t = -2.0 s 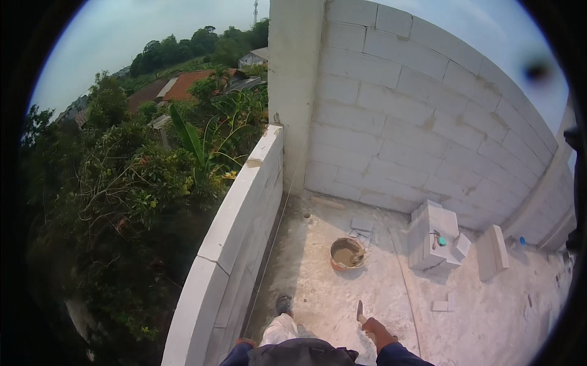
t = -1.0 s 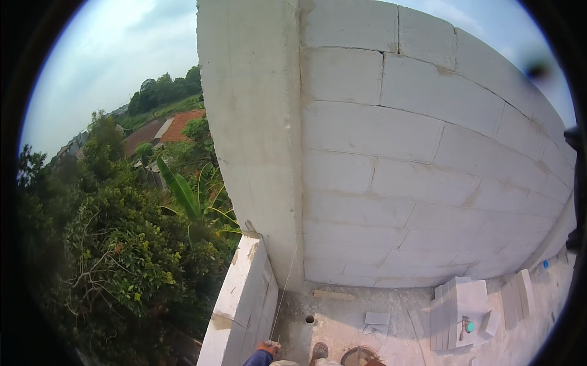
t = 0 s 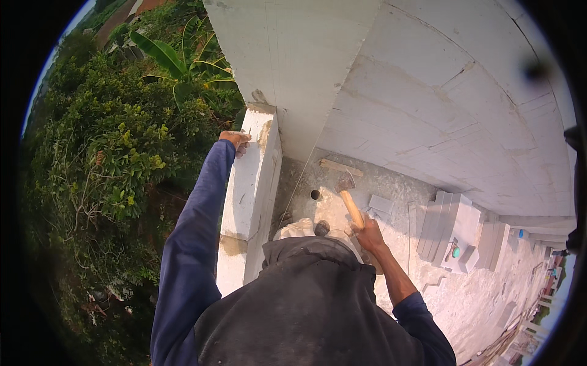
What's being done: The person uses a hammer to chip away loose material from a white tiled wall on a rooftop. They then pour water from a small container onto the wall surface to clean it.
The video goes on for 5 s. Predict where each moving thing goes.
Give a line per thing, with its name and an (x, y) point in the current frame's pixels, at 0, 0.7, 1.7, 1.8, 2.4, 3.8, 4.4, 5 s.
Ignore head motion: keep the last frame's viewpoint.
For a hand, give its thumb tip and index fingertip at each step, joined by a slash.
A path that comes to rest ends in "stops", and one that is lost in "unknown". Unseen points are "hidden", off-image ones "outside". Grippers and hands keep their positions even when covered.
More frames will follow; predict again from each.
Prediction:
hatchet with wooden handle: (351, 207) (333, 197) (277, 140) (277, 143) (279, 139) (277, 148) (282, 135) (280, 148)
metal nail: (249, 132) (261, 124) (264, 122) (264, 123) hidden hidden hidden hidden
left hand: (250, 136)/(248, 139) (261, 120)/(262, 123) (266, 122)/(268, 127) (266, 122)/(269, 125) (265, 123)/(267, 126) (265, 172)/(240, 155) stops
right hand: (353, 227)/(358, 215) (331, 212)/(340, 201) (280, 151)/(290, 136) (281, 154)/(291, 138) (283, 150)/(292, 135) (282, 156)/(288, 141) (286, 144)/(296, 134) (287, 152)/(288, 137)

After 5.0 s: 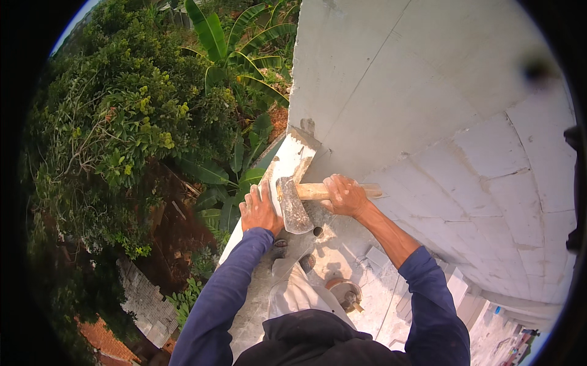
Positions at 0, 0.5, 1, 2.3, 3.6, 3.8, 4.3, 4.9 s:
hatchet with wooden handle: (314, 191) (321, 172) (320, 186) (319, 176) (320, 177) (321, 174) (326, 161) (324, 165)
right hand: (320, 198)/(328, 181) (327, 187)/(338, 175) (324, 190)/(333, 179) (322, 185)/(333, 174) (326, 182)/(337, 172) (324, 184)/(333, 171) (330, 175)/(341, 166) (331, 179)/(341, 169)

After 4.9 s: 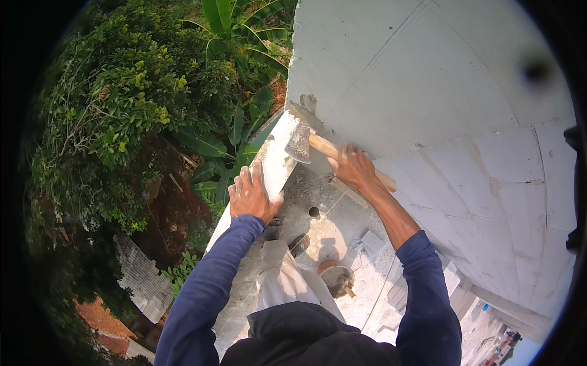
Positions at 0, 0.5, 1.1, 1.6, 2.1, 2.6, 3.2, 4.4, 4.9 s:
hatchet with wooden handle: (325, 147) (318, 153) (324, 144) (324, 143) (319, 153) (323, 134) (323, 139) (316, 156) (330, 218)
right hand: (331, 163)/(342, 153) (322, 164)/(333, 151) (326, 157)/(337, 144) (329, 161)/(340, 149) (325, 160)/(336, 148) (328, 154)/(340, 144) (328, 159)/(340, 147) (324, 169)/(332, 152) (327, 231)/(342, 213)

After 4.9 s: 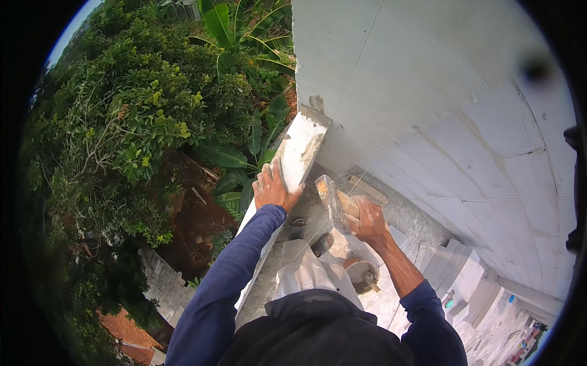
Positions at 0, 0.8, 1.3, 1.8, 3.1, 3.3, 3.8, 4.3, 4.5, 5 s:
hatchet with wooden handle: (345, 204) (389, 272) (396, 247) (414, 209) (492, 117) (495, 113) (499, 134) (500, 109) (508, 114) (442, 189)
metal nail: hidden (265, 214) (299, 197) (369, 226) (478, 27) (480, 26) (483, 29) (485, 28) (487, 26) (329, 110)
left hand: (299, 187)/(273, 159) (264, 218)/(261, 216) (297, 208)/(301, 205) (360, 235)/(360, 229) (461, 29)/(462, 19) (460, 28)/(464, 18) (459, 30)/(462, 18) (465, 31)/(465, 20) (469, 29)/(475, 22) (321, 110)/(328, 101)
right hand: (344, 216)/(356, 198) (379, 280)/(378, 284) (383, 261)/(390, 259) (384, 231)/(396, 215) (482, 133)/(514, 117) (486, 122)/(519, 108) (491, 124)/(523, 111) (492, 117)/(520, 105) (497, 120)/(520, 109) (424, 199)/(435, 191)

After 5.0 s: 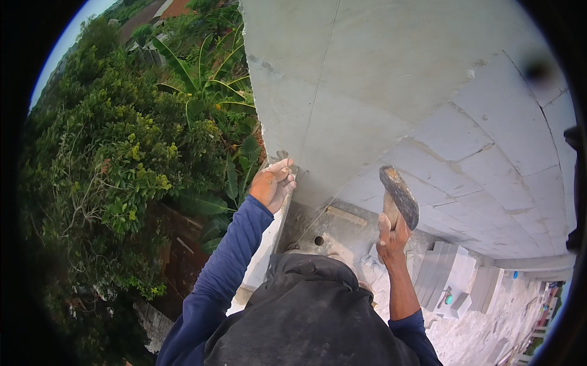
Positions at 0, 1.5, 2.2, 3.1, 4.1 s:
hatchet with wooden handle: (393, 207) (338, 198) (320, 180) (322, 178) (327, 168)
metal nail: (293, 163) (305, 166) hidden hidden hidden
left hand: (287, 165)/(291, 156) (300, 143)/(305, 145) stops
right hand: (380, 218)/(389, 210) (341, 211)/(350, 191) (325, 194)/(334, 172) (330, 191)/(337, 170) (332, 186)/(344, 166)

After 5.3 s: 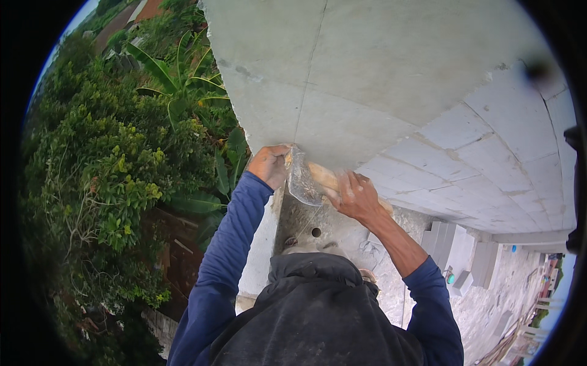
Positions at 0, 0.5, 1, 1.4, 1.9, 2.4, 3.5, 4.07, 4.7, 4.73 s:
hatchet with wooden handle: (322, 177) (325, 177) (357, 201) (363, 216) (394, 207) (432, 177) (458, 169) (446, 152) (436, 145) (432, 142)
metal nail: hidden hidden (294, 150) (311, 167) (336, 192) (378, 193) (430, 87) (423, 90) (417, 92) (417, 92)
left hand: (288, 146)/(296, 147) (287, 145)/(297, 146) (292, 147)/(299, 152) (294, 147)/(298, 149) (330, 202)/(329, 191) (364, 199)/(369, 191) (405, 92)/(415, 90) (405, 94)/(410, 92) (407, 98)/(413, 92) (409, 99)/(414, 94)
right hand: (328, 191)/(339, 170) (330, 187)/(340, 166) (351, 217)/(361, 205) (357, 229)/(367, 224) (368, 225)/(380, 217) (390, 192)/(406, 182) (439, 169)/(463, 155) (433, 159)/(463, 147) (427, 157)/(453, 146) (426, 154)/(452, 143)

